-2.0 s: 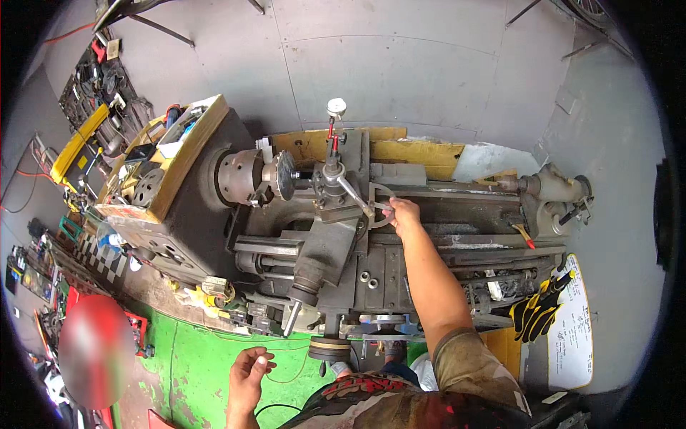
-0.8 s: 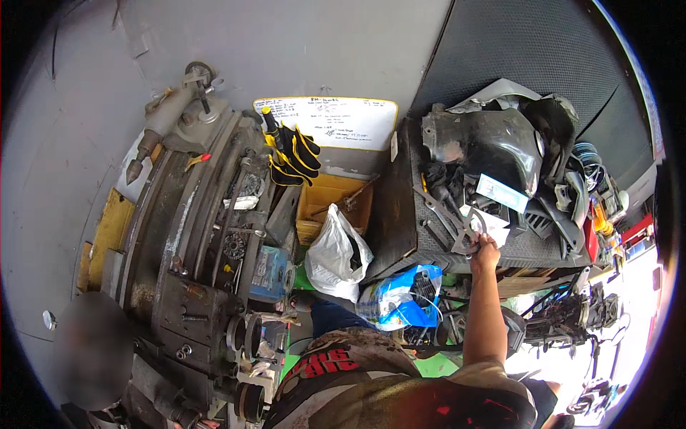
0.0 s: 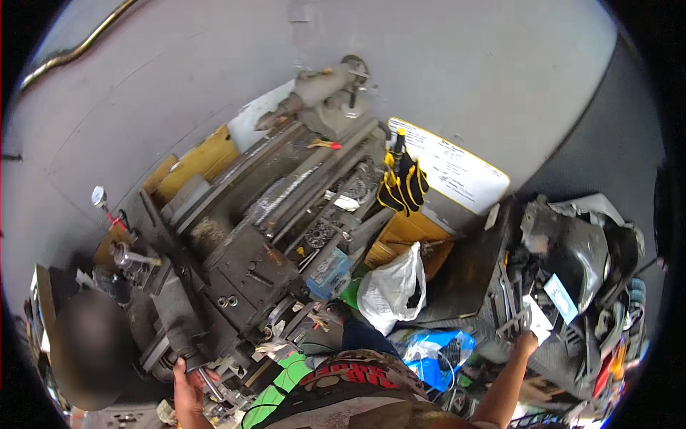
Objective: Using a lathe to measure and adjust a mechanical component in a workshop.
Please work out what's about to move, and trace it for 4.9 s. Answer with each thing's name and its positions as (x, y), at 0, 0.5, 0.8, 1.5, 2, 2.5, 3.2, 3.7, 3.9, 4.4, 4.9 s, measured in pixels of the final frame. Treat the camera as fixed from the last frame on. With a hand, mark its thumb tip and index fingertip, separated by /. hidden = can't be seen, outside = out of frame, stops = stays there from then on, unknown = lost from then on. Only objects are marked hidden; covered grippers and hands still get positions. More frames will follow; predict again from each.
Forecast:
steel protractor: (517, 320) (536, 306) (535, 203) (387, 53) (377, 79) (359, 77) stops
left hand: (174, 358)/(202, 363) (183, 358)/(207, 363) (184, 360)/(208, 364) (181, 374)/(205, 374) (188, 369)/(198, 379) (74, 313)/(70, 312) (92, 282)/(89, 282) (95, 359)/(99, 366) (46, 285)/(49, 292) (108, 188)/(94, 196) (109, 207)/(97, 214)
right hand: (525, 330)/(525, 328) (549, 312)/(554, 306) (556, 197)/(558, 185) (389, 32)/(387, 29) (374, 59)/(377, 57) (375, 30)/(377, 28) (270, 154)/(273, 142) (161, 189)/(161, 186) (143, 210)/(139, 201) (139, 242)/(141, 235) (139, 250)/(141, 239)

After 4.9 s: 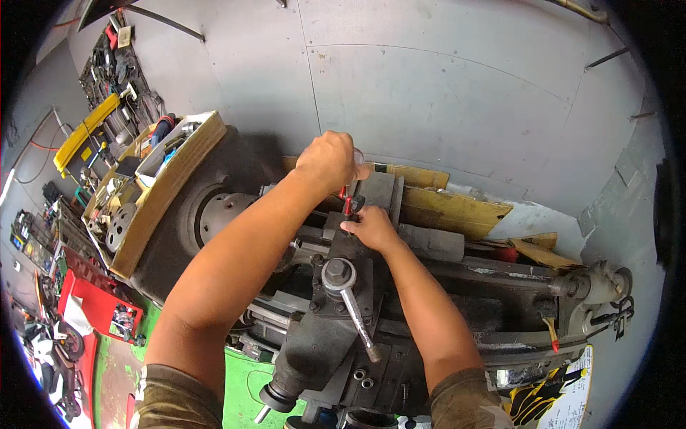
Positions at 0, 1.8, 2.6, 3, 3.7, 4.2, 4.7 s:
dial indicator on red arm: (356, 159) (348, 163) (345, 163) (345, 162) (299, 178) (300, 173) (308, 170)
left hand: (363, 173)/(341, 160) (358, 174)/(339, 156) (357, 173)/(328, 162) (353, 170)/(330, 157) (308, 177)/(303, 171) (316, 169)/(301, 170) (323, 167)/(304, 165)
right hand: (343, 227)/(355, 217) (353, 186)/(352, 215) (352, 186)/(350, 195) (352, 191)/(359, 195) (338, 210)/(341, 192) (438, 344)/(442, 324) outside

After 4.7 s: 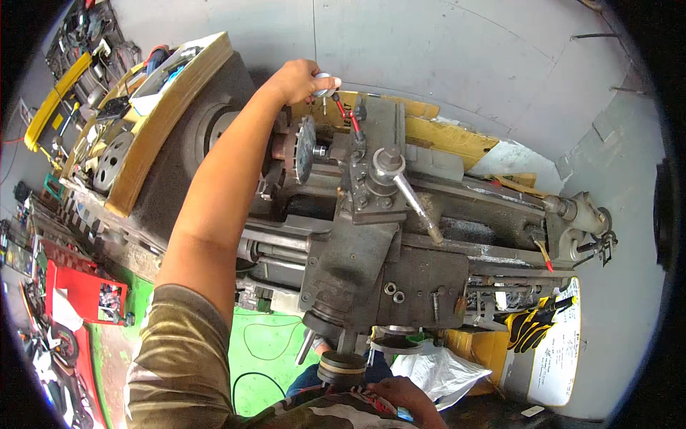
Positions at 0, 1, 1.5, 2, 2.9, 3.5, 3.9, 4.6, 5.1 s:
right hand: (371, 388)/(380, 391) (378, 252)/(418, 248) (385, 228)/(392, 159) (393, 224)/(386, 166) (416, 167)/(385, 110) (436, 253)/(436, 223) (543, 312)/(533, 314) (356, 365)/(355, 353) (386, 349)/(386, 352)

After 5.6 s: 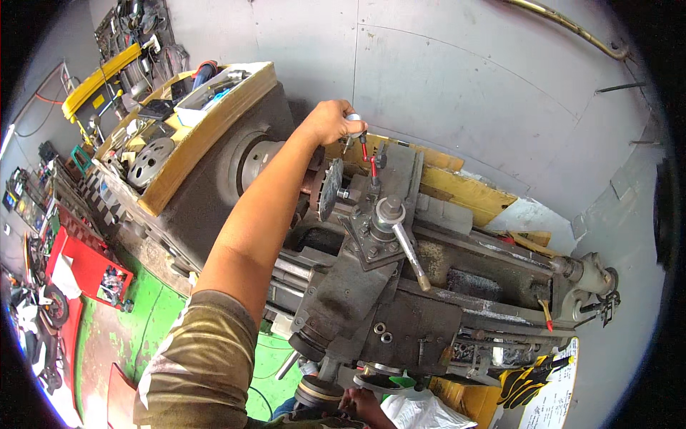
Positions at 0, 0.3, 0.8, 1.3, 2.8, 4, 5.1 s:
left hand: (366, 128)/(349, 118) (362, 126)/(346, 116) (358, 125)/(344, 116) (357, 128)/(343, 119) (351, 129)/(335, 121) stops
right hand: (344, 397)/(345, 393) (362, 384)/(358, 391) (403, 415)/(397, 409) (404, 175)/(410, 167) (369, 161)/(374, 171) (365, 165)/(378, 164) (370, 152)/(370, 174)

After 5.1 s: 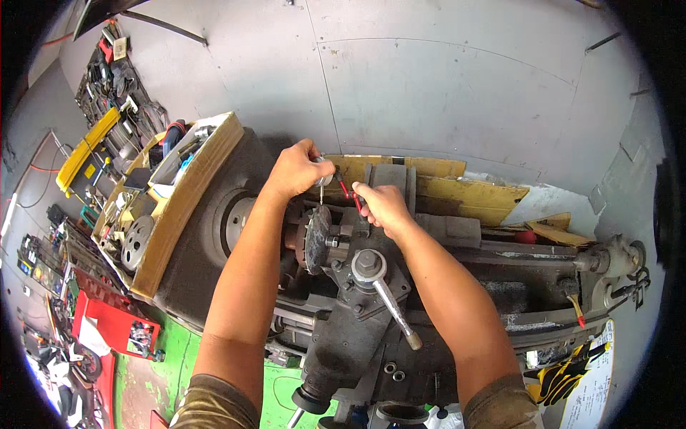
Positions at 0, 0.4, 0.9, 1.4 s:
left hand: (328, 166)/(312, 159) (329, 166)/(314, 159) (320, 147)/(307, 155) (301, 180)/(296, 183)
right hand: (357, 184)/(362, 207) (354, 186)/(364, 200) (381, 213)/(397, 183) (496, 355)/(508, 331)

